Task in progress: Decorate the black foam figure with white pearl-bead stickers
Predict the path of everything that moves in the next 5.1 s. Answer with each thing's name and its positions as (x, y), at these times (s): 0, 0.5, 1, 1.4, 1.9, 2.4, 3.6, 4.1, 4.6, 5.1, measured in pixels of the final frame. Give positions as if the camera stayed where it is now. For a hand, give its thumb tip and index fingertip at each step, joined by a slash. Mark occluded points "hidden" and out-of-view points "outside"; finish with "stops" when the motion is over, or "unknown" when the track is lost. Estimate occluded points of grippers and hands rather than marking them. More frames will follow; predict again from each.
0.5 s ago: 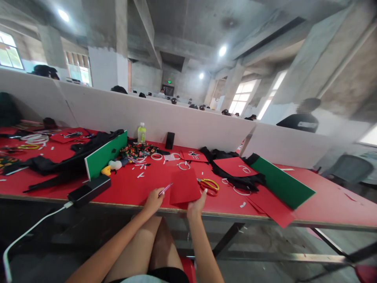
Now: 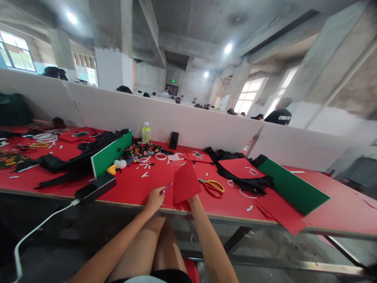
red paper sheet: (178, 188) (168, 189) (166, 186) (165, 185) (163, 186) (163, 186) (165, 183) (166, 185) (167, 182) (167, 182)
slim dark craft knife: (168, 192) (167, 194) (167, 202) (167, 204) (165, 205) (165, 207) (164, 200) (165, 199) stops

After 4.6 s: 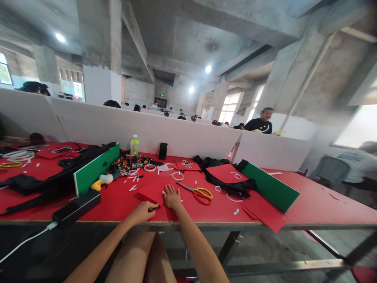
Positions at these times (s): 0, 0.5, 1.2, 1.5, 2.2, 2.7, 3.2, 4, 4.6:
red paper sheet: (156, 194) (156, 193) (156, 195) (156, 195) (157, 196) (157, 196) (156, 197) (148, 200) (149, 201)
slim dark craft knife: (153, 208) (153, 209) (151, 211) (150, 213) (149, 215) (149, 214) (148, 214) (130, 197) (119, 187)
left hand: (156, 213)/(159, 214) (154, 214)/(159, 213) (153, 216)/(159, 213) (152, 217)/(160, 214) (147, 222)/(158, 213) (145, 221)/(157, 211) (144, 222)/(155, 213) (122, 192)/(123, 185) (139, 226)/(147, 223)
right hand: (162, 195)/(164, 187) (162, 195)/(164, 187) (162, 195)/(164, 188) (162, 195)/(164, 188) (162, 195)/(164, 188) (162, 195)/(164, 188) (162, 196)/(164, 188) (155, 205)/(159, 197) (166, 226)/(161, 214)

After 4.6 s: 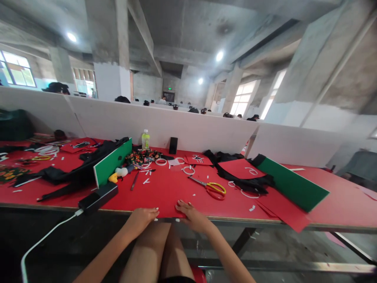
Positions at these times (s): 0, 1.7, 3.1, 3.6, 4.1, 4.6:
red paper sheet: (162, 195) (169, 196) (178, 188) (175, 188) (177, 189) (179, 192)
left hand: (154, 218)/(161, 216) (155, 214)/(155, 218) (160, 158)/(160, 157) (171, 162)/(175, 164) (177, 165)/(182, 166) (179, 166)/(181, 167)
right hand: (179, 220)/(174, 208) (177, 219)/(174, 214) (188, 173)/(186, 174) (188, 164)/(184, 163) (188, 168)/(182, 167) (184, 167)/(181, 169)

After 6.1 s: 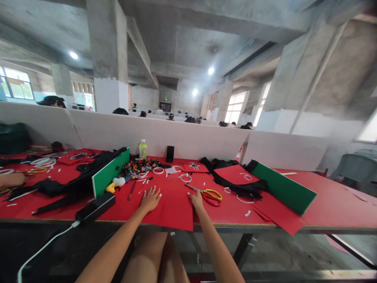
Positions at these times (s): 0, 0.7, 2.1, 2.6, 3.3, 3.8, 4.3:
red paper sheet: (177, 204) (176, 207) hidden hidden (179, 209) (170, 200) (170, 201)
left hand: (160, 198)/(159, 193) (158, 199)/(156, 193) (159, 200)/(156, 194) (158, 200)/(155, 193) (158, 195)/(155, 189) (162, 210)/(164, 203) (159, 214)/(162, 216)

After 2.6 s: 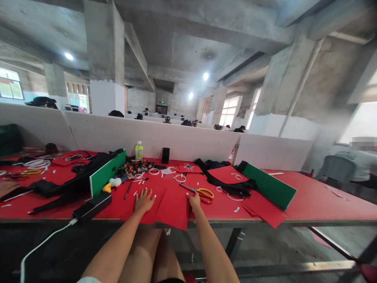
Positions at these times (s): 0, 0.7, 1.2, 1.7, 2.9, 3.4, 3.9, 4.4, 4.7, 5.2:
red paper sheet: hidden (173, 206) (166, 198) (166, 198) (161, 193) (165, 197) stops
left hand: (154, 198)/(151, 192) (154, 194)/(151, 188) (158, 207)/(160, 200) (155, 210)/(157, 212) (149, 191)/(148, 195) (154, 204)/(150, 200) (149, 201)/(146, 201) (154, 205)/(148, 212) (153, 206)/(148, 214) (154, 203)/(147, 210)

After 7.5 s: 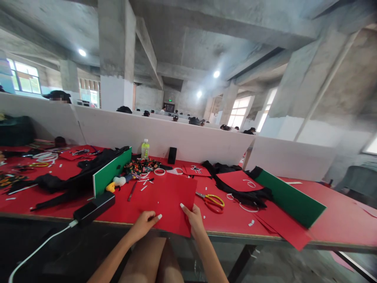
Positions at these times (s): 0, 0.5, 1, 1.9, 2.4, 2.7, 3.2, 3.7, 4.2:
red paper sheet: (176, 204) (181, 202) (182, 207) (194, 194) (172, 213) (177, 202) (187, 200) (191, 205) (186, 207)
red paper sheet: hidden hidden hidden (154, 202) (158, 200) (160, 199) (164, 196) (211, 178) (212, 182)
left hand: (162, 213)/(152, 221) (153, 205)/(154, 209) (171, 211)/(166, 213) (147, 206)/(146, 199) (160, 209)/(161, 210) (162, 203)/(158, 192) (160, 197)/(156, 202) (204, 177)/(201, 175) (199, 191)/(200, 182)
right hand: (182, 204)/(181, 202) (188, 202)/(186, 200) (188, 205)/(183, 202) (205, 200)/(204, 197) (171, 235)/(164, 224) (187, 214)/(192, 201) (196, 205)/(191, 209) (196, 206)/(194, 204) (196, 204)/(191, 206)

